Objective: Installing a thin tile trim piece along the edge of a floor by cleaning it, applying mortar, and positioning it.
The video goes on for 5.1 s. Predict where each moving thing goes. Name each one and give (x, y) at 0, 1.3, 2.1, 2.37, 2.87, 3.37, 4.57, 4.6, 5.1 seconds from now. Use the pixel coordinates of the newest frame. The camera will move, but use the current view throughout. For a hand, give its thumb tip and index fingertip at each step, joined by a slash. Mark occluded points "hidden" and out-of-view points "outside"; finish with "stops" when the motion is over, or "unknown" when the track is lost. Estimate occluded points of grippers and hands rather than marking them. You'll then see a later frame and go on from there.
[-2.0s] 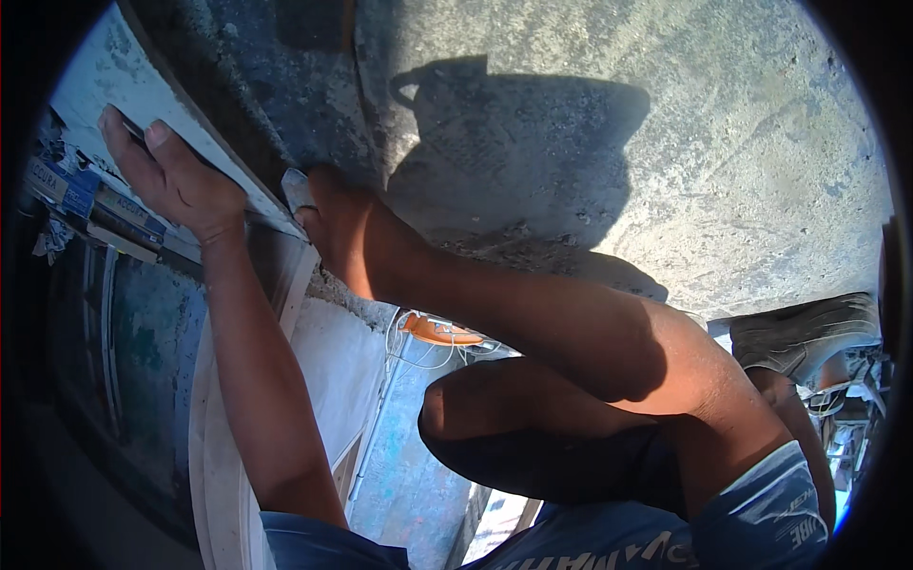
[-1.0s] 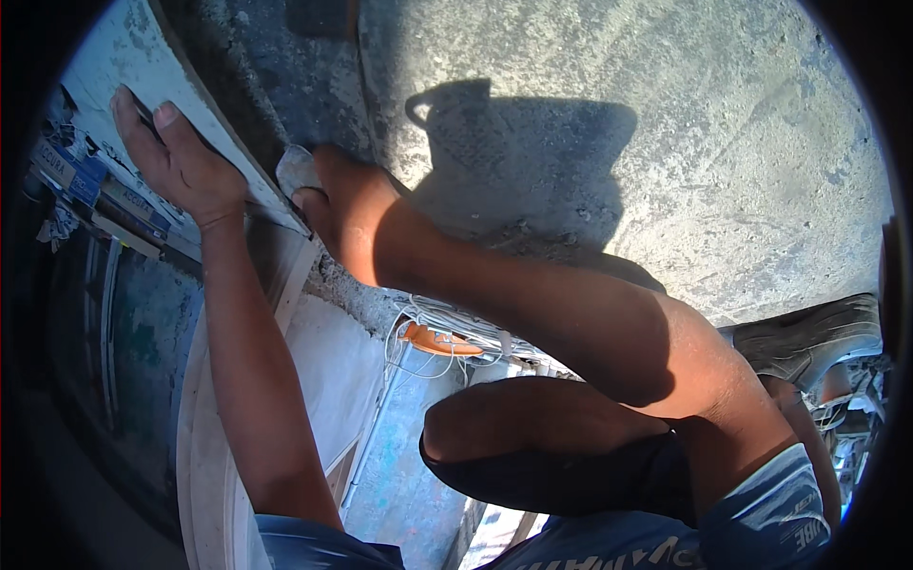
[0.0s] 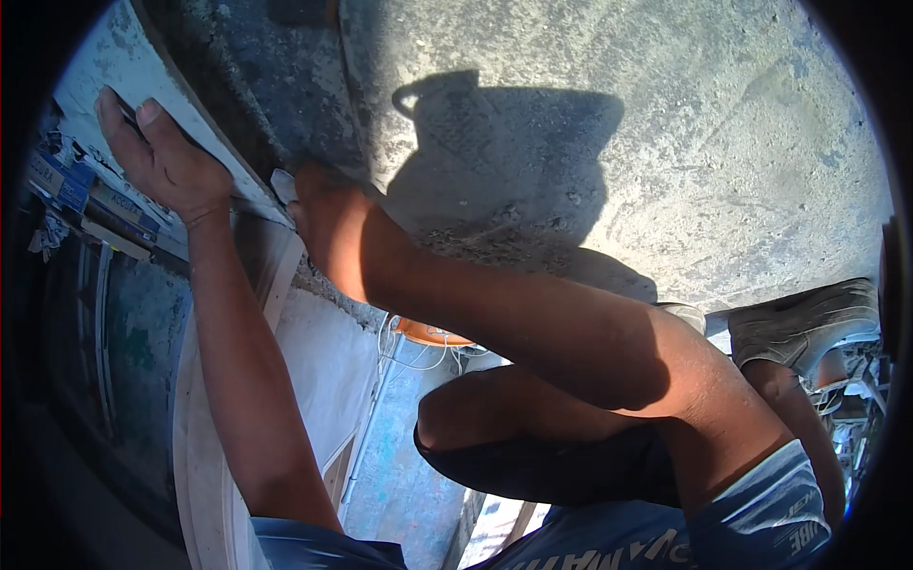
small grey rubbing stone: (284, 185) (290, 188) (296, 192) (295, 196) (309, 169) (287, 192) (292, 197) (292, 196) (300, 199)
right hand: (294, 212)/(312, 198) (302, 208)/(317, 189) (313, 213)/(327, 194) (309, 216)/(318, 196) (329, 214)/(334, 192) (310, 212)/(314, 196) (300, 228)/(315, 208) (306, 225)/(321, 206) (313, 221)/(324, 200)

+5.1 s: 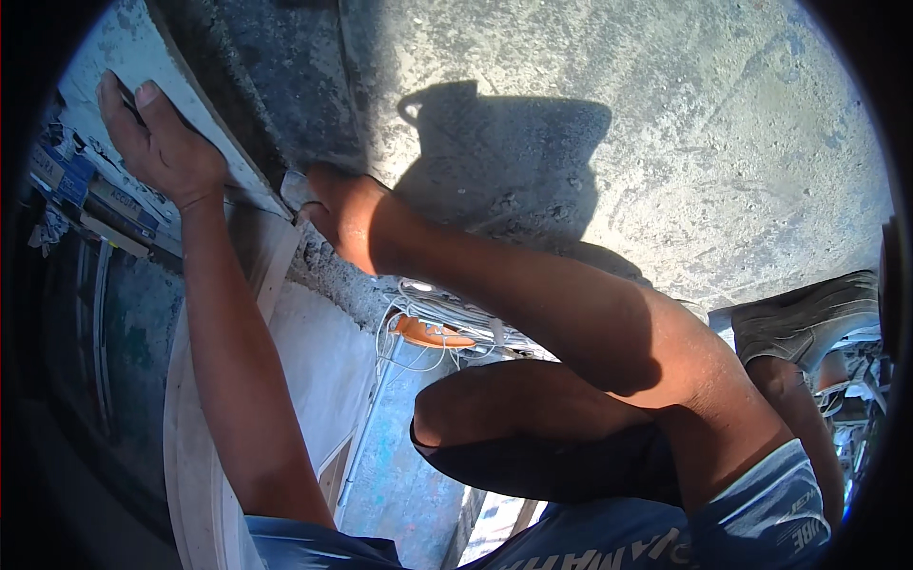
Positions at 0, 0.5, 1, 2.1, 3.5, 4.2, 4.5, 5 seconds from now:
small grey rubbing stone: (297, 190) (297, 191) (301, 203) (298, 209) (295, 185) (293, 184) (292, 189) (295, 196)
right hand: (309, 211)/(320, 191) (311, 214)/(326, 203) (321, 228)/(329, 213) (325, 229)/(326, 214) (314, 209)/(319, 190) (308, 207)/(321, 194) (309, 209)/(319, 194) (316, 228)/(328, 212)

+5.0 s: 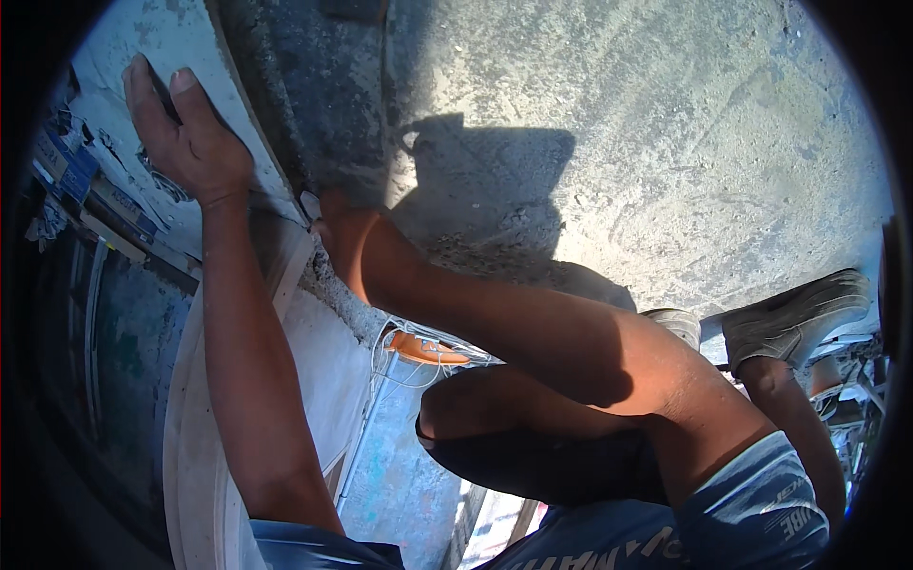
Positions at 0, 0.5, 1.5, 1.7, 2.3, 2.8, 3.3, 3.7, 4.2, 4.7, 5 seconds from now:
small grey rubbing stone: (310, 205) (304, 173) (300, 158) (320, 211) (320, 220) (317, 209) (367, 76) (330, 95) (563, 208) (595, 252) (595, 252)
right hand: (329, 238)/(341, 222) (311, 201)/(328, 183) (309, 184)/(321, 164) (319, 222)/(329, 201) (329, 247)/(346, 234) (336, 240)/(350, 230) (320, 107)/(339, 111) (316, 159)/(330, 157) (580, 286)/(535, 245) unknown

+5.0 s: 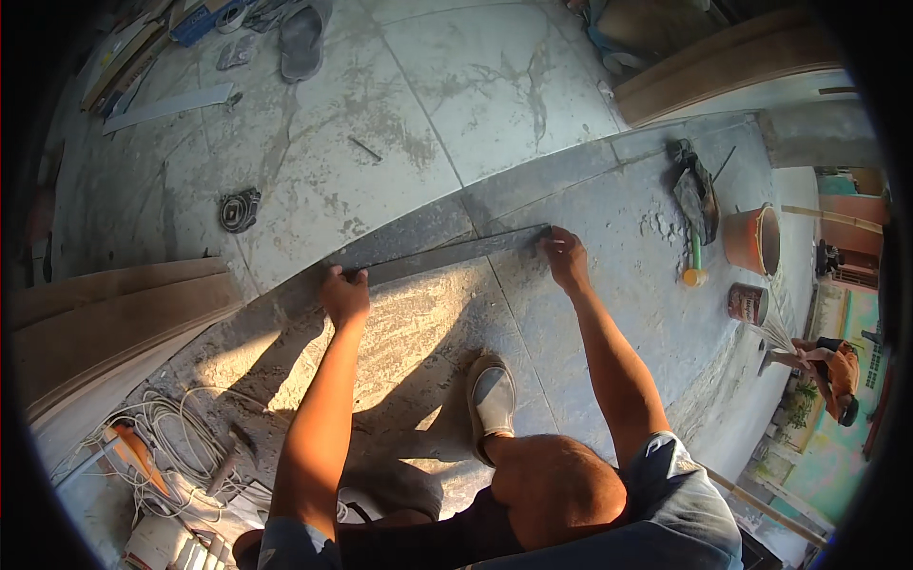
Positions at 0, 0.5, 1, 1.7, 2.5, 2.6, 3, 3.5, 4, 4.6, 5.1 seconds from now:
long dark grey tile trim strip: (449, 255) (417, 252) (375, 253) (366, 256) stops
left hand: (363, 273)/(344, 270) (319, 287)/(306, 279) (285, 291)/(276, 288) (280, 289)/(272, 289) (276, 292)/(269, 289) (275, 293)/(268, 290) (273, 297)/(266, 293) (286, 292)/(271, 291) (294, 291)/(276, 297) stops
right hand: (544, 242)/(555, 230) (536, 232)/(531, 216) (484, 217)/(485, 202) (465, 196)/(470, 189) (463, 195)/(465, 191) (463, 195)/(466, 192) (460, 197)/(464, 196) (460, 200)/(465, 198) (464, 201)/(475, 199) (464, 204)/(476, 200) (458, 204)/(469, 197)

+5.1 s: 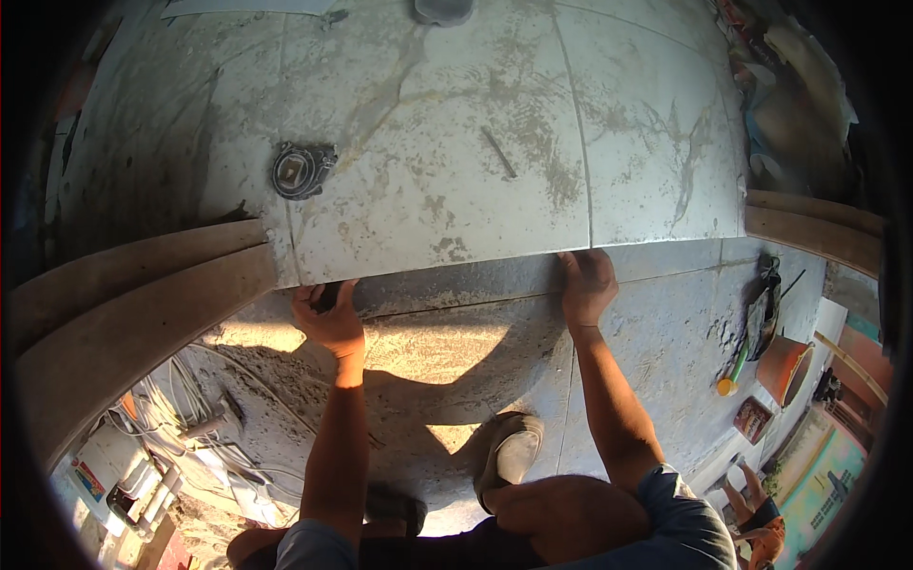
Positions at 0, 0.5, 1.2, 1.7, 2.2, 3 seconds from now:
long dark grey tile trim strip: (448, 281) (453, 270) (453, 259) (447, 326) (447, 306) (414, 417)
left hand: (344, 280)/(315, 283) (345, 269)/(315, 275) (334, 262)/(313, 279) (325, 321)/(316, 338) (316, 314)/(306, 329) (322, 428)/(296, 415)
right hand: (568, 252)/(584, 251) (563, 247)/(578, 247) (557, 244)/(574, 241) (558, 329)/(570, 324) (561, 300)/(572, 289) (513, 404)/(519, 390)

